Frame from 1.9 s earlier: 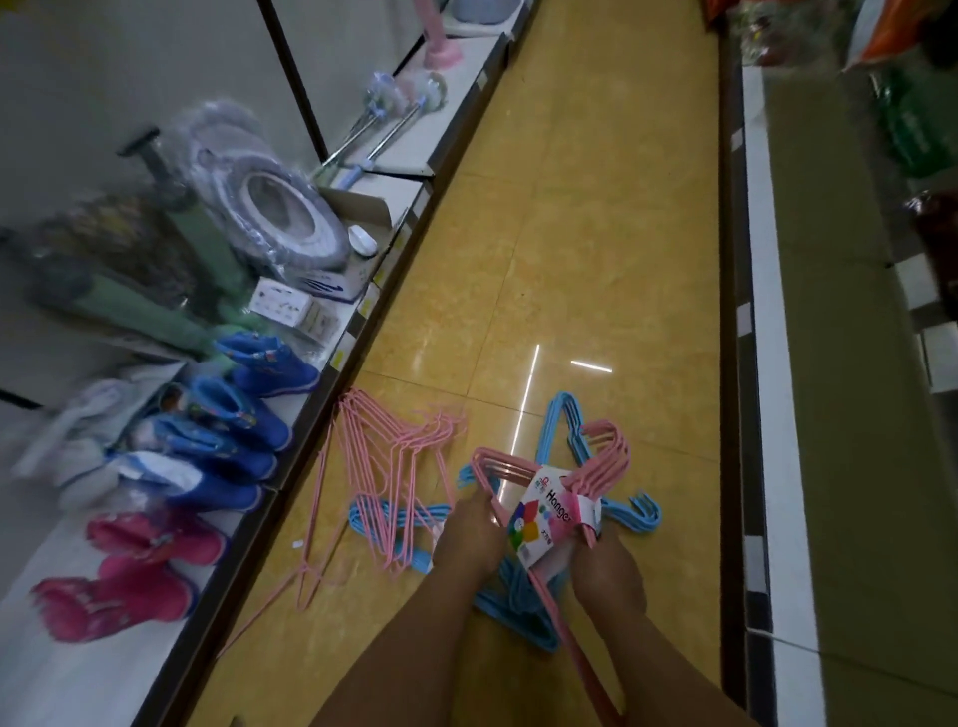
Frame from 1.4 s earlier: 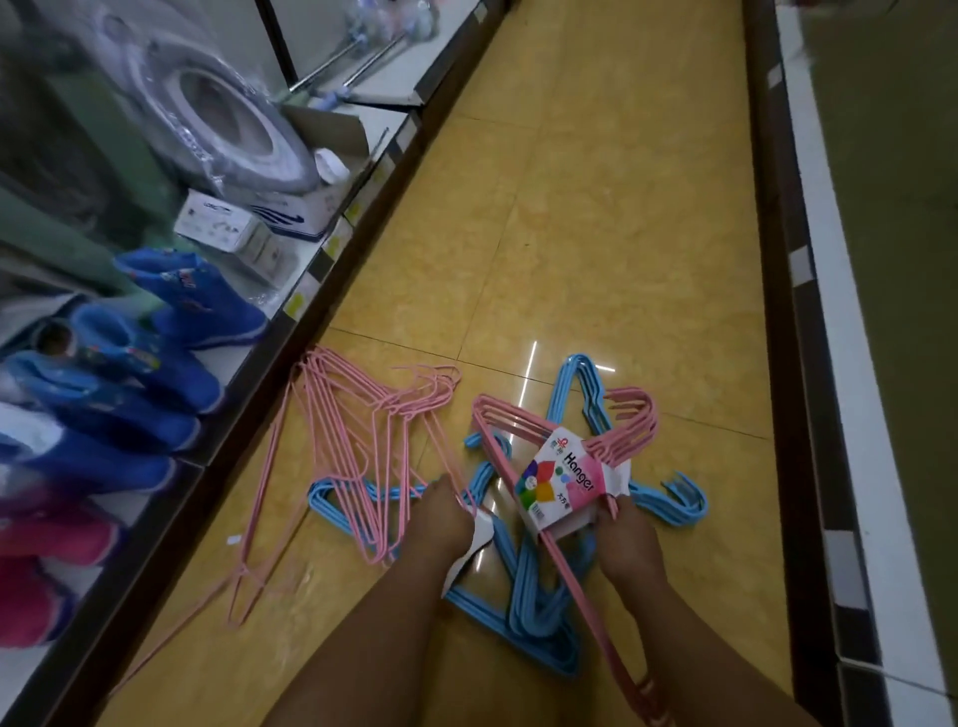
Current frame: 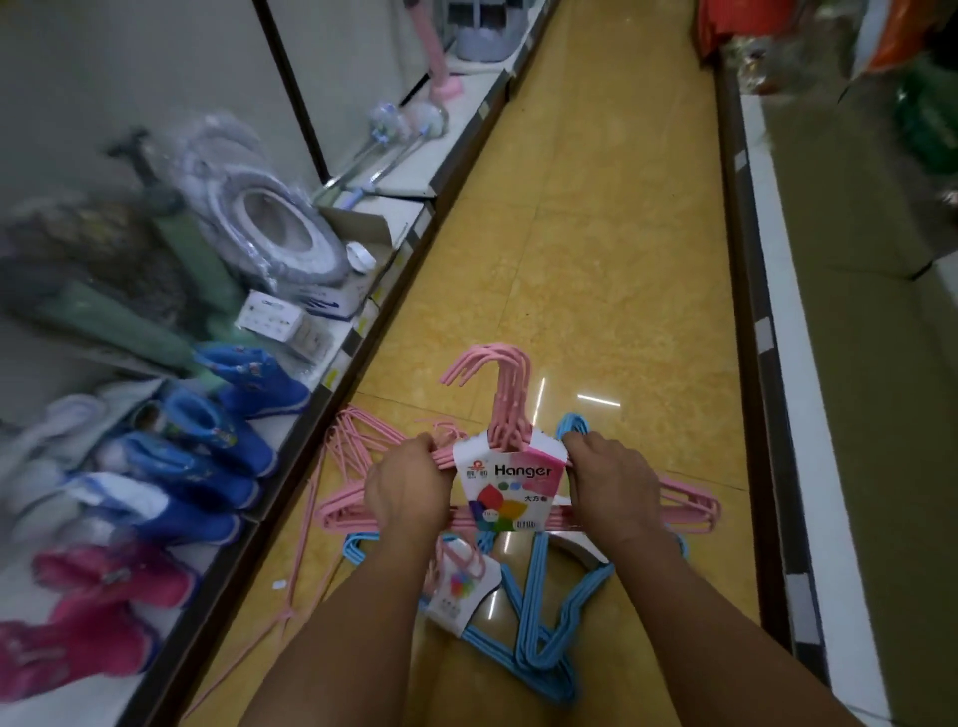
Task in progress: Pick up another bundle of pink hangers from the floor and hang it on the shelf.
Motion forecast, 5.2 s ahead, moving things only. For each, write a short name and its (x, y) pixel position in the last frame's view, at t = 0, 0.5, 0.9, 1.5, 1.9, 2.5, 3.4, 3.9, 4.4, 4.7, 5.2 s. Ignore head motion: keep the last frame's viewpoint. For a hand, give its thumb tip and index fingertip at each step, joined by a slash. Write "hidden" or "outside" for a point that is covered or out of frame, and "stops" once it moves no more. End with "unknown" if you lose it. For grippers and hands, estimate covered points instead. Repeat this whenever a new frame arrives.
bundle of pink hangers with colorful label: (510, 487) (378, 231) hidden hidden hidden hidden hidden hidden hidden hidden hidden
left hand: (443, 461)/(437, 461) (96, 224)/(188, 229) unknown
right hand: (577, 485)/(574, 464) (627, 164)/(577, 125) unknown

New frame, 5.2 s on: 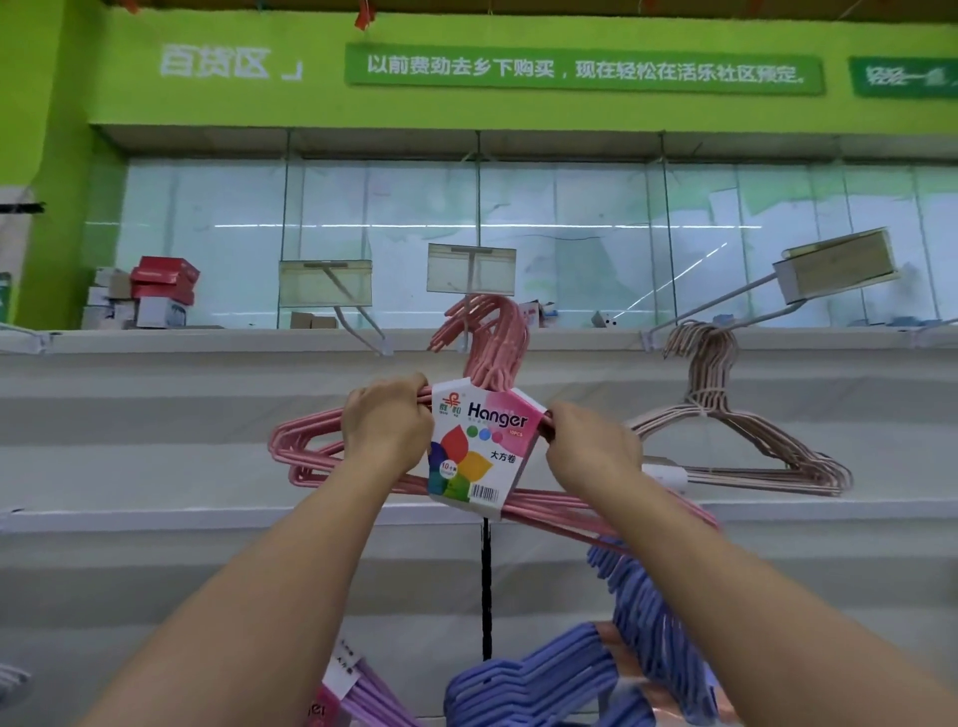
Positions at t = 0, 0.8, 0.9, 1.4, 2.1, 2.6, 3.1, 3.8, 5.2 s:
bundle of pink hangers with colorful label: (481, 447) (464, 458) (462, 458) (464, 460) (464, 460) (459, 460) (457, 455) (493, 463) (473, 463)
left hand: (420, 393)/(426, 399) (405, 431)/(413, 410) (406, 429)/(412, 411) (404, 423)/(406, 415) (409, 422)/(409, 413) (408, 421)/(390, 421) (404, 418)/(381, 427) (478, 429)/(498, 401) (672, 581)/(659, 561)
right hand: (565, 429)/(550, 426) (561, 448)/(542, 432) (558, 447)/(538, 430) (552, 474)/(576, 490) (675, 554)/(661, 548) (693, 573)/(681, 563) (669, 564)/(656, 560) (689, 583)/(679, 583) (694, 585)/(677, 589)

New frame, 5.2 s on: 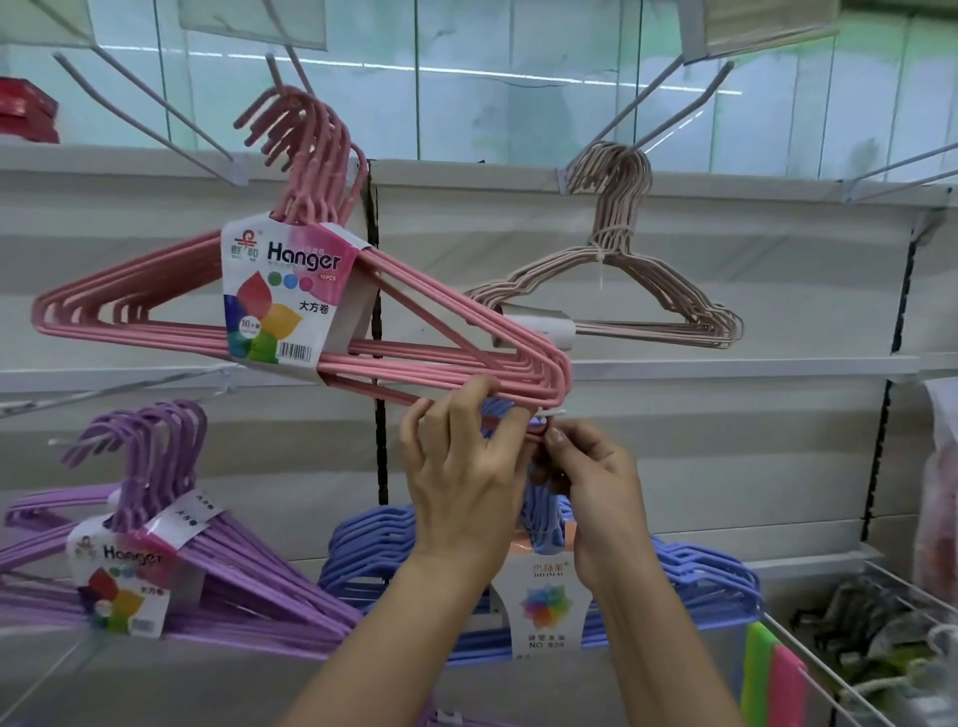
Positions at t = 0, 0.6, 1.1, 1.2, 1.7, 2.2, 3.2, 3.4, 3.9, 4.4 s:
bundle of pink hangers with colorful label: (290, 294) (287, 293) (307, 290) (303, 289) (299, 289) (297, 291) (252, 281) (262, 282) (282, 274) (339, 187)
left hand: (523, 424)/(513, 405) (496, 443)/(491, 442) (486, 430)/(483, 429) (484, 425)/(484, 423) (491, 420)/(482, 430) (517, 443)/(510, 449) (193, 270)/(175, 221) (229, 194)/(230, 186) (280, 213)/(269, 250) (247, 58)/(241, 27)
right hand: (547, 428)/(525, 431) (556, 408)/(544, 418) (562, 412)/(568, 429) (566, 411)/(568, 428) (543, 421)/(555, 427) (565, 418)/(539, 400) (559, 326)/(508, 335) (305, 244)/(367, 246) (357, 239)/(378, 249) (428, 170)/(428, 173)

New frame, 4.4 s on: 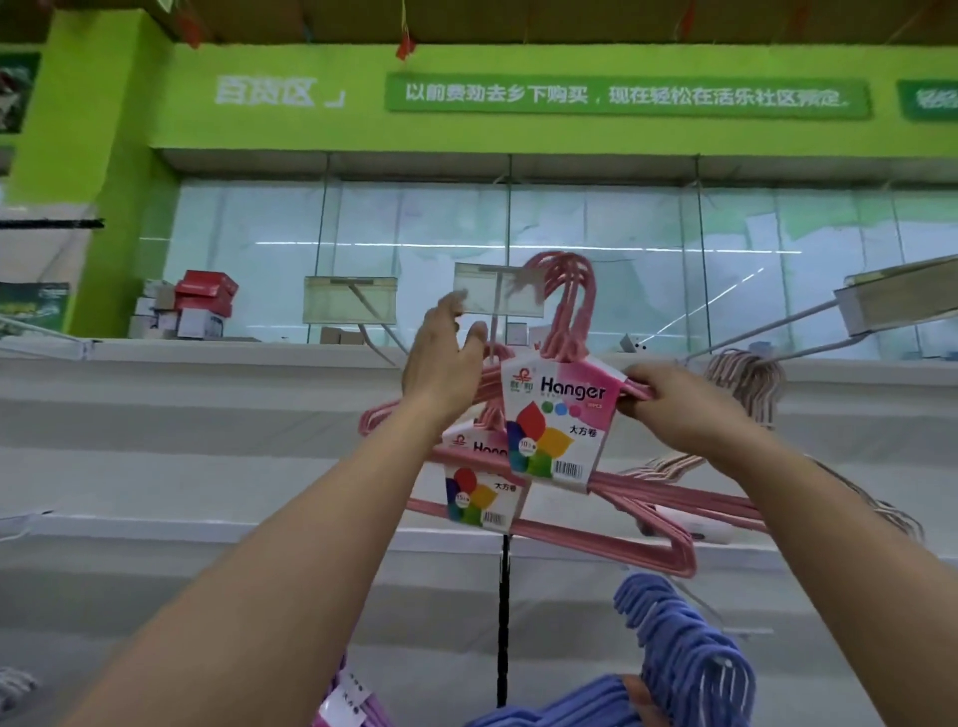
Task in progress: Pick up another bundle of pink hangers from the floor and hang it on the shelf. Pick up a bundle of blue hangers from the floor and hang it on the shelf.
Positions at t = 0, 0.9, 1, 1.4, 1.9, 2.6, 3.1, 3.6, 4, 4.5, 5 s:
bundle of pink hangers with colorful label: (558, 421) (466, 465) (476, 472) (490, 481) (494, 479) (499, 482) (501, 505) (501, 505) hidden hidden hidden
left hand: (478, 321)/(471, 298) (472, 369)/(490, 317) (462, 367)/(471, 328) (494, 430)/(458, 430) (487, 432)/(449, 426) (476, 473)/(440, 425) (651, 700)/(608, 639) outside unknown
right hand: (607, 394)/(607, 396) (525, 459)/(490, 440) (539, 450)/(507, 445) (526, 458)/(531, 443) (525, 427)/(535, 436) (541, 482)/(559, 438) outside/(767, 678) unknown

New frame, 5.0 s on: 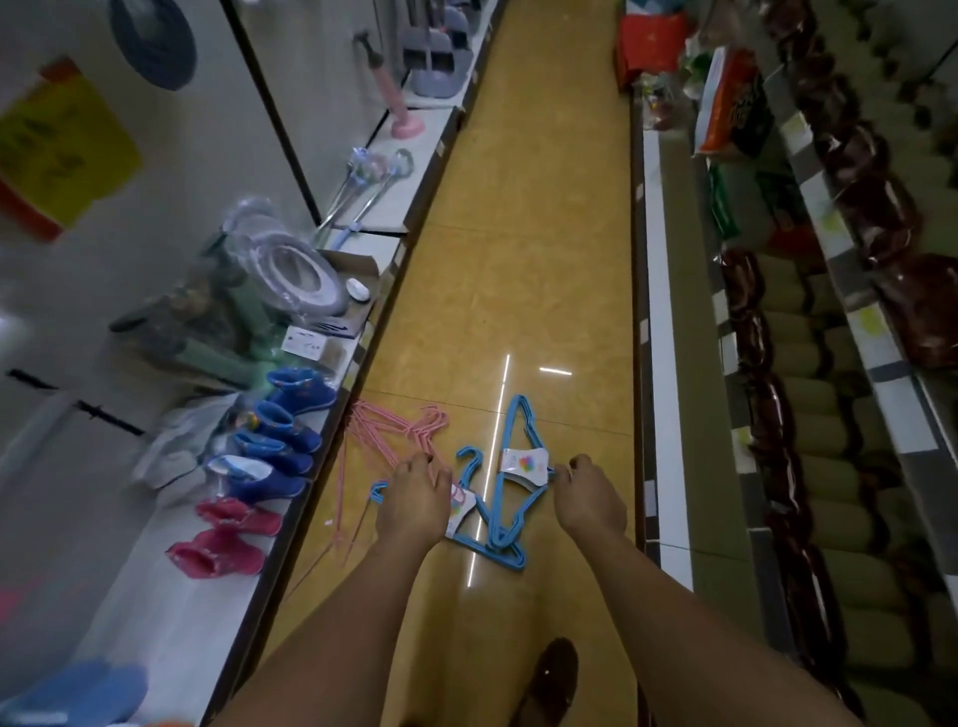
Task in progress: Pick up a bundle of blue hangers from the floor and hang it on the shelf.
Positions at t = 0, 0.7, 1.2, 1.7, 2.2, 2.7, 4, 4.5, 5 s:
bundle of light blue hangers with white label: (524, 466) (524, 466) (525, 467) (530, 455) (529, 425) (473, 344) hidden hidden hidden
left hand: (442, 463)/(428, 454) (496, 463)/(486, 464) (509, 481)/(501, 457) (510, 471)/(507, 454) (510, 449)/(502, 437) (421, 339)/(407, 279) unknown
right hand: (563, 459)/(573, 459) (548, 460)/(556, 462) (536, 486)/(547, 491) (538, 477)/(546, 478) (548, 435)/(559, 435) (520, 329)/(521, 305) unknown

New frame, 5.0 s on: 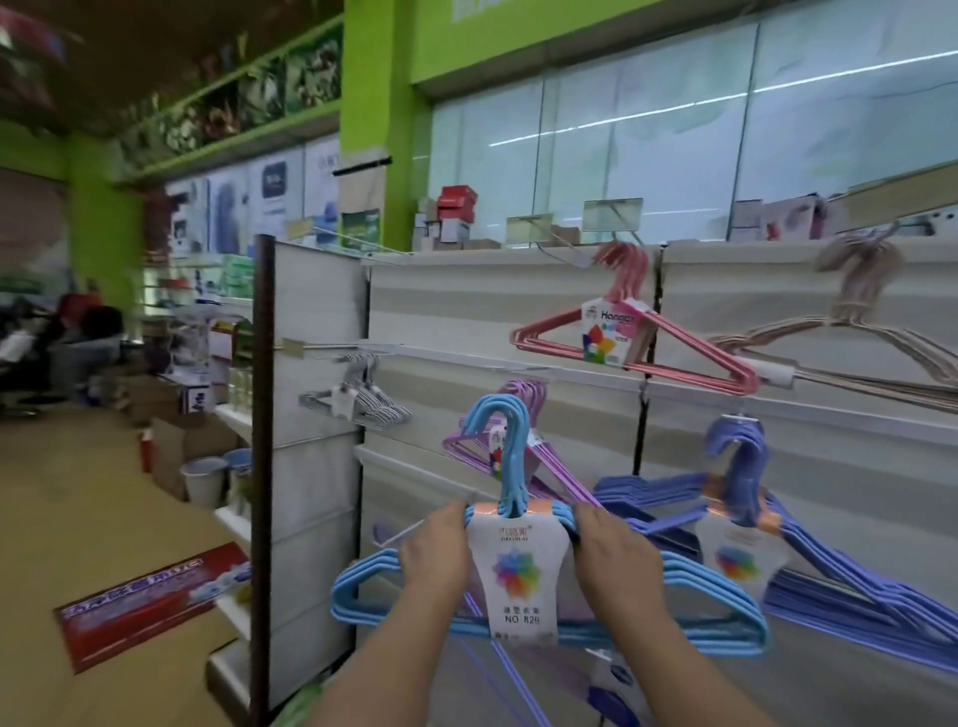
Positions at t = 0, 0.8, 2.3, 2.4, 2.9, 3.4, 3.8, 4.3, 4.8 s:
bundle of light blue hangers with white label: (518, 571) (403, 456) (385, 379) (394, 389) (448, 436) (523, 489) (573, 550) (502, 667) (459, 659)
left hand: (458, 524)/(467, 521) (370, 421)/(377, 418) (369, 349)/(377, 345) (377, 358)/(387, 354) (429, 403)/(447, 381) (500, 432)/(515, 421) (532, 483)/(550, 467) (472, 608)/(489, 584) (446, 597)/(459, 579)
right hand: (581, 600)/(584, 564) (446, 417)/(451, 416) (416, 348)/(429, 349) (424, 358)/(438, 356) (487, 413)/(498, 406) (585, 471)/(596, 464) (643, 542)/(657, 537) (565, 659)/(573, 656) (517, 651)/(531, 627)

